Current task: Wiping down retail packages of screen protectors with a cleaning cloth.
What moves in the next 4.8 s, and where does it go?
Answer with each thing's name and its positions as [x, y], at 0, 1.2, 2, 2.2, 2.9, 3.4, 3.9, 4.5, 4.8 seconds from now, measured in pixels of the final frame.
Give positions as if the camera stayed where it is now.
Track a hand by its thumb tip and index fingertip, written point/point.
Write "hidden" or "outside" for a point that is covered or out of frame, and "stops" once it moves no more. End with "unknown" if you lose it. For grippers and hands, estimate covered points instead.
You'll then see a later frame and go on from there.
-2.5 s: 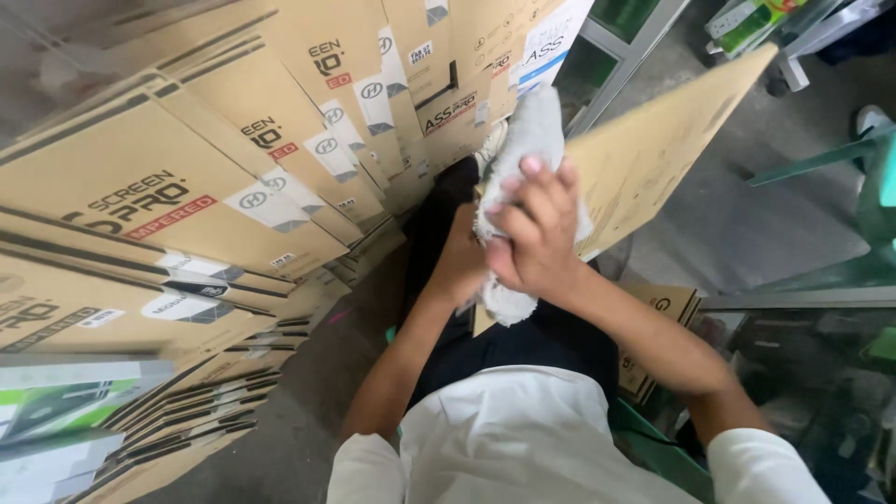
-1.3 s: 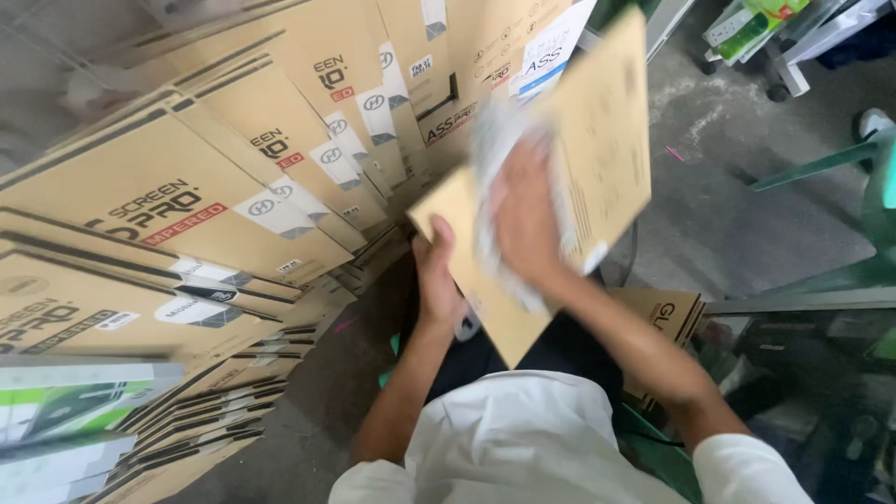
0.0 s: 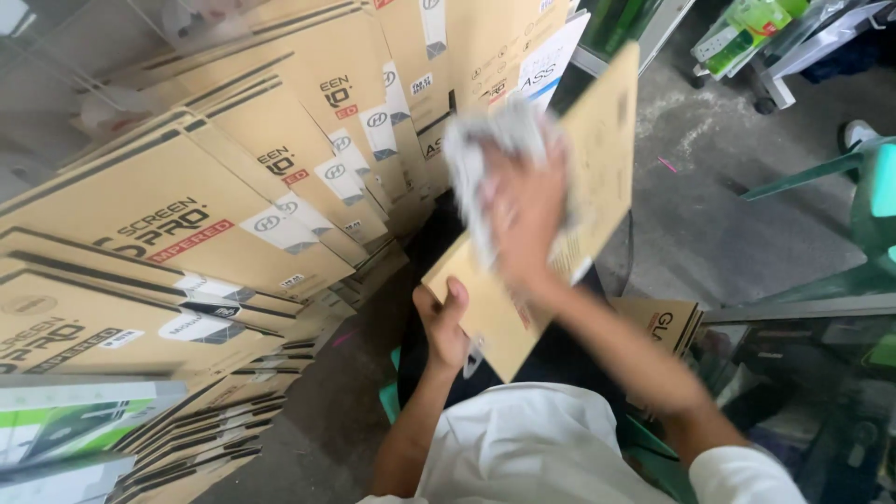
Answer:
grey-white cleaning cloth: [501, 161] [567, 288] [739, 23] outside outside outside [622, 212] hidden hidden
tan Glass Screen Pro package: [549, 224] [536, 160] [567, 106] outside outside outside outside stops
left hand: [453, 284]/[469, 267] [449, 169]/[471, 158] [498, 105]/[465, 87] [488, 27]/[464, 17] outside outside [595, 198]/[601, 168] [629, 323]/[653, 313] [631, 323]/[651, 312]
right hand: [496, 185]/[499, 149] [552, 328]/[541, 292] [698, 54]/[724, 21] outside outside outside [625, 215]/[633, 219] [612, 314]/[632, 328] [609, 318]/[628, 331]

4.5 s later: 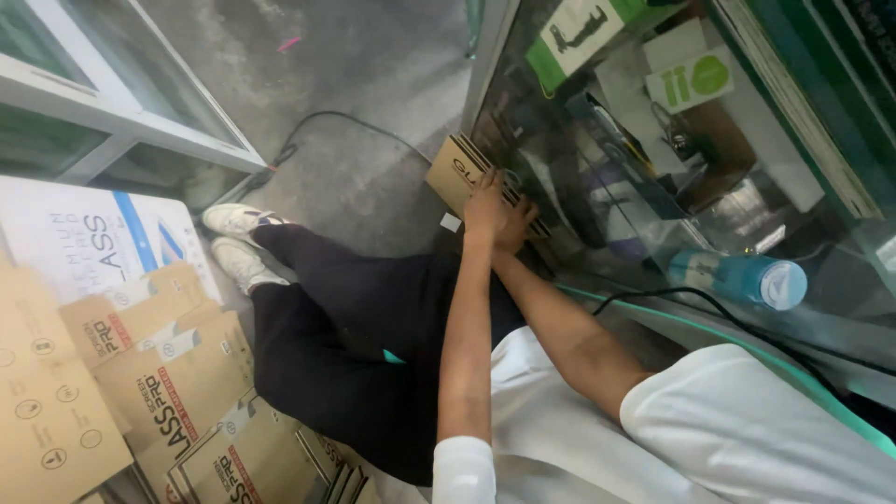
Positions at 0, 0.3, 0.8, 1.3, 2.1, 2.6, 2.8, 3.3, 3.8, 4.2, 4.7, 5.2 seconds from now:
grey-white cleaning cloth: hidden hidden hidden hidden [307, 189] [160, 378] outside outside outside outside outside outside
tan Glass Screen Pro package: [462, 182] [462, 182] [472, 178] [460, 177] [238, 205] [120, 422] [90, 487] outside outside outside outside outside
left hand: [502, 207]/[501, 169] [502, 190]/[498, 161] [484, 208]/[478, 175] [489, 193]/[475, 167] [219, 224]/[117, 200] [144, 495]/outside outside outside outside outside outside outside
right hand: [484, 208]/[506, 189] [487, 200]/[507, 183] [516, 191]/[526, 184] [493, 191]/[501, 177] [272, 159]/[266, 145] [27, 322]/[95, 293] [45, 502]/[80, 455] outside outside outside outside outside

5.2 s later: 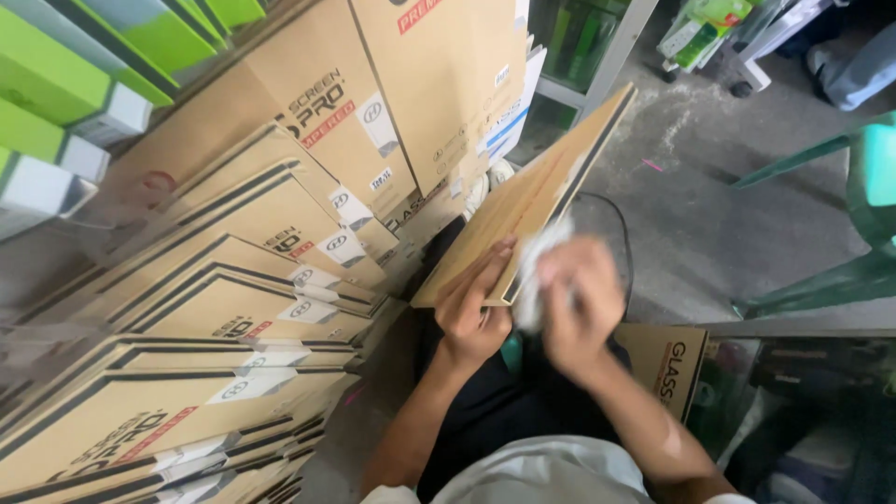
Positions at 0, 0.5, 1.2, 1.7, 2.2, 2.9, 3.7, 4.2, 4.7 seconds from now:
grey-white cleaning cloth: [540, 266] [548, 261] [630, 171] [602, 211] [612, 203] [595, 219] [619, 226] [594, 232] [576, 271]
tan Glass Screen Pro package: [529, 210] [517, 232] [517, 258] [545, 255] [536, 258] [553, 253] [534, 269] [542, 246] [573, 217]
left hand: [510, 277]/[504, 251] [491, 284]/[496, 261] [506, 309]/[497, 293] [495, 330]/[486, 298] [473, 320]/[472, 289] [499, 316]/[498, 281] [506, 313]/[499, 284] [475, 324]/[473, 288] [470, 303]/[474, 275]
right hand: [553, 264]/[552, 259] [562, 226]/[569, 216] [618, 168]/[619, 176] [624, 161]/[626, 163] [614, 163]/[617, 166] [594, 220]/[608, 204] [567, 239]/[566, 228] [583, 235]/[596, 226] [516, 293]/[540, 269]

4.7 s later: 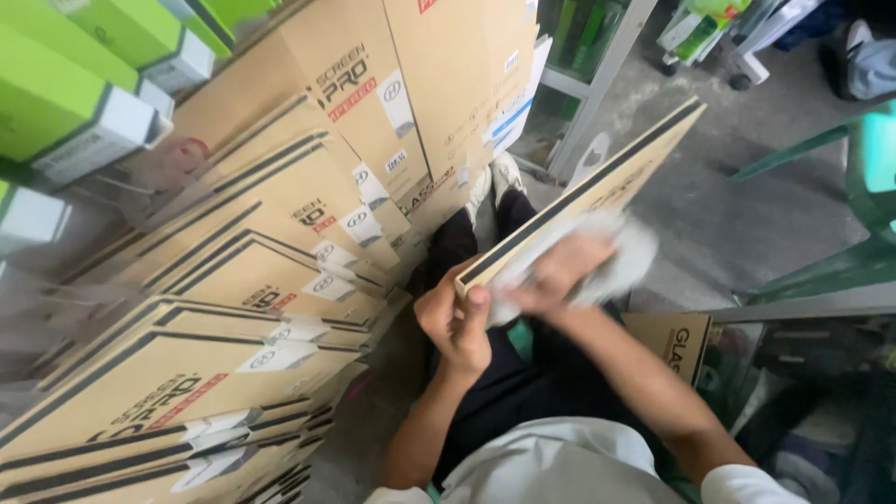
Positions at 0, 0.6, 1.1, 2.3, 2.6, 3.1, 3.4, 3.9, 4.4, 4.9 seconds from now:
grey-white cleaning cloth: [581, 259] [653, 194] [652, 189] [518, 279] [610, 191] [602, 226] [550, 193] [600, 185] [559, 274] [563, 210]
tan Glass Screen Pro package: [581, 203] [554, 264] [553, 257] [555, 199] [547, 227] [513, 204] [536, 219] [544, 218] [528, 171] [549, 173]
left hand: [479, 293]/[481, 265] [509, 336]/[504, 296] [494, 329]/[493, 289] [444, 255]/[463, 257] [445, 264]/[457, 251] [395, 257]/[413, 239] [418, 233]/[436, 237] [464, 263]/[463, 267] [383, 214]/[399, 228] [444, 202]/[454, 218]
right hand: [521, 283]/[545, 258] [656, 140]/[667, 123] [656, 147]/[669, 137] [503, 264]/[523, 233] [579, 180]/[613, 136] [578, 213]/[624, 184] [499, 222]/[535, 171] [600, 159]/[646, 117] [526, 282]/[531, 262] [488, 242]/[511, 192]

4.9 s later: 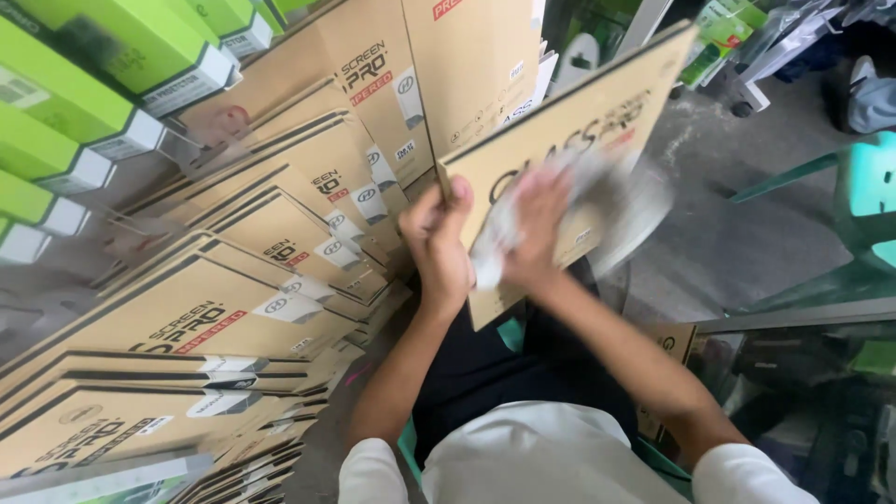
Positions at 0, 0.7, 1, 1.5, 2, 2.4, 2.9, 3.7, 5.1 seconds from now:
grey-white cleaning cloth: [574, 210] [730, 106] [728, 133] [613, 263] [682, 195] [652, 259] [606, 287] [605, 307] [576, 217]
tan Glass Screen Pro package: [567, 168] [591, 194] [559, 205] [526, 168] [579, 200] [565, 211] [509, 187] [542, 215] [562, 196]
left hand: [463, 185]/[470, 203] [490, 282]/[491, 258] [499, 315]/[489, 299] [456, 291]/[441, 267] [489, 296]/[474, 279] [490, 278]/[478, 260] [451, 270]/[447, 256] [463, 272]/[461, 256] [499, 279]/[498, 246]
right hand: [497, 234]/[525, 187] [750, 75]/[759, 73] [730, 109]/[770, 81] [616, 234]/[606, 218] [703, 136]/[674, 135] [664, 215]/[638, 202] [601, 275]/[600, 227] [606, 288]/[595, 241] [538, 246]/[561, 187]

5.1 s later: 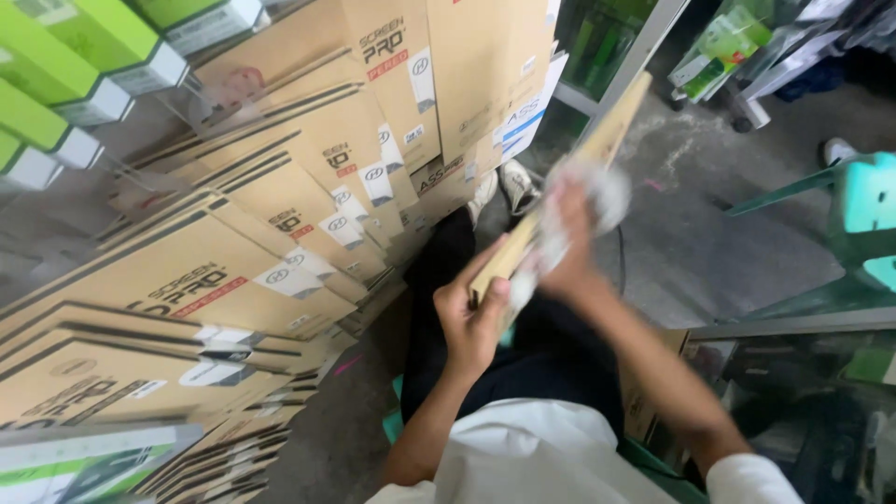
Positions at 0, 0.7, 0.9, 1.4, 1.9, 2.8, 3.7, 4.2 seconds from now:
grey-white cleaning cloth: [571, 217] [646, 166] [557, 235] [523, 231] [566, 232] [621, 127] [545, 245] [667, 149]
tan Glass Screen Pro package: [560, 193] [554, 242] [568, 222] [537, 184] [540, 174] [549, 217] [535, 175] [553, 197]
left hand: [496, 272]/[495, 241] [499, 299]/[494, 270] [501, 274]/[498, 252] [442, 229]/[442, 209] [431, 233]/[432, 210] [475, 251]/[473, 229] [435, 255]/[432, 229] [428, 296]/[423, 262]
right hand: [533, 244]/[557, 187] [677, 140]/[667, 138] [569, 204]/[578, 189] [507, 233]/[541, 195] [558, 213]/[593, 194] [585, 178]/[624, 157] [526, 250]/[552, 219] [659, 138]/[674, 143]

